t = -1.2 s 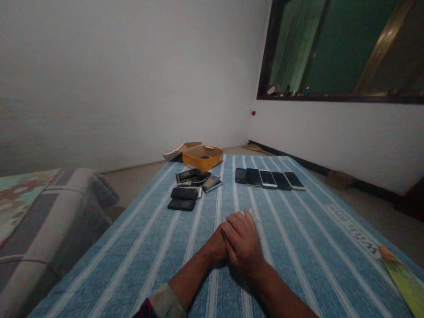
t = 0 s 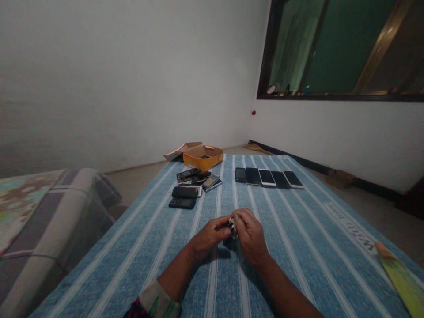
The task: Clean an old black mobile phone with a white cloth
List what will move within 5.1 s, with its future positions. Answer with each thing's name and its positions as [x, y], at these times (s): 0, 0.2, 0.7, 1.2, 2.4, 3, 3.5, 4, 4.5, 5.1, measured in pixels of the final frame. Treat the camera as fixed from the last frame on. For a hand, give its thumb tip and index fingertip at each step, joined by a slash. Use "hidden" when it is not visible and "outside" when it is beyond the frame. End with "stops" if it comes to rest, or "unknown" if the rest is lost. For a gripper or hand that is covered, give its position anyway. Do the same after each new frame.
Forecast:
small white cloth: [233, 225] [233, 224] [241, 219] [237, 222] [238, 222] [237, 221] [243, 226] [243, 226] [239, 228] [236, 223]
left hand: [232, 232]/[241, 226] [236, 227]/[242, 225] [236, 228]/[243, 220] [236, 227]/[243, 217] [237, 233]/[243, 220] [237, 235]/[242, 218] stops
right hand: [237, 217]/[230, 223] [237, 217]/[230, 222] [242, 214]/[239, 206] [240, 213]/[235, 215] [235, 221]/[231, 218] [237, 218]/[231, 217] [242, 211]/[238, 211] [243, 211]/[239, 210] [240, 215]/[234, 215] [235, 220]/[230, 217]

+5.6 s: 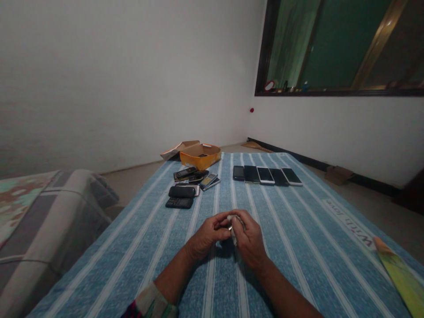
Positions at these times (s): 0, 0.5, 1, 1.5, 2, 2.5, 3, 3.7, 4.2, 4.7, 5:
small white cloth: [234, 223] [243, 222] [229, 232] [228, 226] [231, 228] [236, 224] [230, 225] [238, 221] [235, 223] [232, 227] hidden
left hand: [233, 235]/[238, 214] [233, 237]/[236, 216] [237, 244]/[239, 225] [236, 235]/[240, 220] [233, 229]/[240, 218] [233, 227]/[239, 218] [234, 230]/[238, 214] [234, 234]/[237, 218] [235, 233]/[239, 217] [237, 235]/[240, 219] [236, 234]/[239, 224]
right hand: [234, 219]/[227, 217] [248, 215]/[241, 210] [234, 221]/[221, 216] [233, 224]/[227, 229] [230, 230]/[222, 231] [238, 217]/[230, 222] [231, 227]/[222, 228] [244, 215]/[238, 217] [236, 217]/[231, 217] [234, 220]/[230, 228] [231, 224]/[224, 228]

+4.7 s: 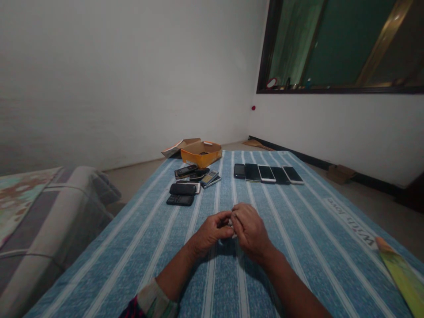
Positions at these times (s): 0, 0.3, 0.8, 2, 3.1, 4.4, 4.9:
right hand: [234, 218]/[230, 225] [231, 221]/[224, 225] [229, 232]/[218, 225] [236, 236]/[222, 234] [246, 227]/[233, 226] [243, 222]/[233, 225] [237, 223]/[230, 219]

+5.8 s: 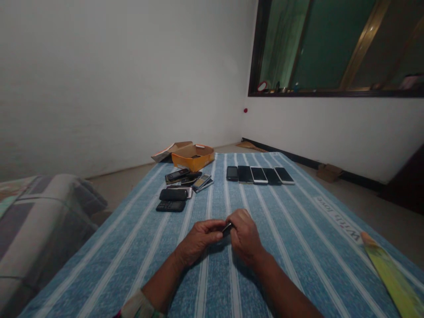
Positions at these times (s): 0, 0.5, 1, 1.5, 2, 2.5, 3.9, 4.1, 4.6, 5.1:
old black mobile phone: [227, 230] [232, 227] [233, 224] [233, 225] [233, 225] [233, 226] [224, 230] [227, 227] stops
left hand: [224, 237]/[228, 226] [226, 233]/[229, 228] [228, 231]/[230, 229] [231, 228]/[230, 220] [230, 227]/[232, 222] [228, 227]/[231, 220] [226, 230]/[229, 231] [226, 230]/[228, 230] [225, 231]/[228, 234] [224, 230]/[225, 235]
right hand: [235, 228]/[227, 231] [224, 229]/[220, 233] [223, 230]/[218, 226] [224, 230]/[216, 210] [227, 230]/[217, 209] [228, 234]/[222, 225] [230, 227]/[226, 227] [237, 223]/[231, 224] [237, 225]/[232, 228] [242, 224]/[234, 225]

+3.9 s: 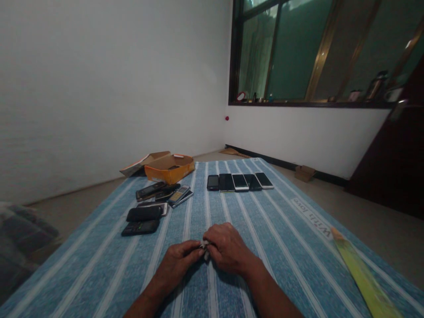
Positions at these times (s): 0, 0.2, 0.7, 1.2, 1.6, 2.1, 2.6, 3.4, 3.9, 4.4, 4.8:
old black mobile phone: [203, 250] [206, 246] [206, 248] [208, 246] [208, 245] [208, 245] [209, 249] [213, 246] [206, 254] [212, 245] [211, 246]
small white cloth: [206, 248] [213, 242] [213, 244] [216, 242] [216, 242] [223, 238] [220, 245] [228, 238] [227, 236] stops
left hand: [205, 251]/[209, 251] [204, 250]/[208, 249] [204, 251]/[207, 254] [203, 251]/[205, 255] stops
right hand: [209, 246]/[205, 247] [217, 240]/[211, 242] [217, 242]/[212, 246] [223, 240]/[214, 242] [222, 242]/[214, 244] [227, 236]/[219, 237] [224, 242]/[216, 246] [232, 234]/[225, 235] [212, 249]/[205, 250] [231, 231]/[222, 229] [229, 231]/[219, 228]

